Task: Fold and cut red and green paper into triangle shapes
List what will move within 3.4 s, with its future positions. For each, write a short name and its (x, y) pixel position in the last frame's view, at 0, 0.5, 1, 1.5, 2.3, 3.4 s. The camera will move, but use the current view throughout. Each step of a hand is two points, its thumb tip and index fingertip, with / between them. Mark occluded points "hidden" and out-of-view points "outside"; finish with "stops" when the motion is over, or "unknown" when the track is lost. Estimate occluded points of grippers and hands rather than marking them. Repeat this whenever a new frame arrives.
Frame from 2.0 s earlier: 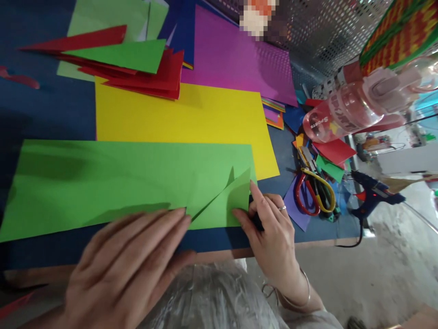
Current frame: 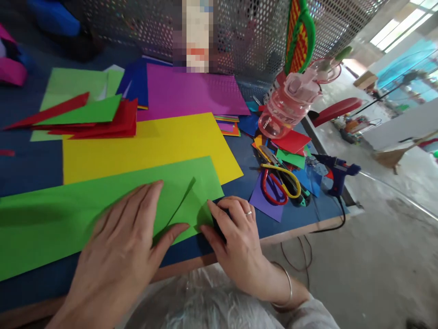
small folded green paper: (183, 210) (187, 208) (194, 208) (197, 210) (196, 204) (195, 204)
left hand: (180, 227)/(169, 186) (188, 205)/(185, 189) (195, 216)/(201, 194) (191, 214)/(197, 199) (187, 234)/(210, 203) (187, 231)/(207, 208)
right hand: (208, 221)/(205, 204) (205, 220)/(206, 204) (205, 222)/(206, 213) (207, 224)/(205, 216) (201, 175)/(201, 178) (201, 178)/(203, 178)

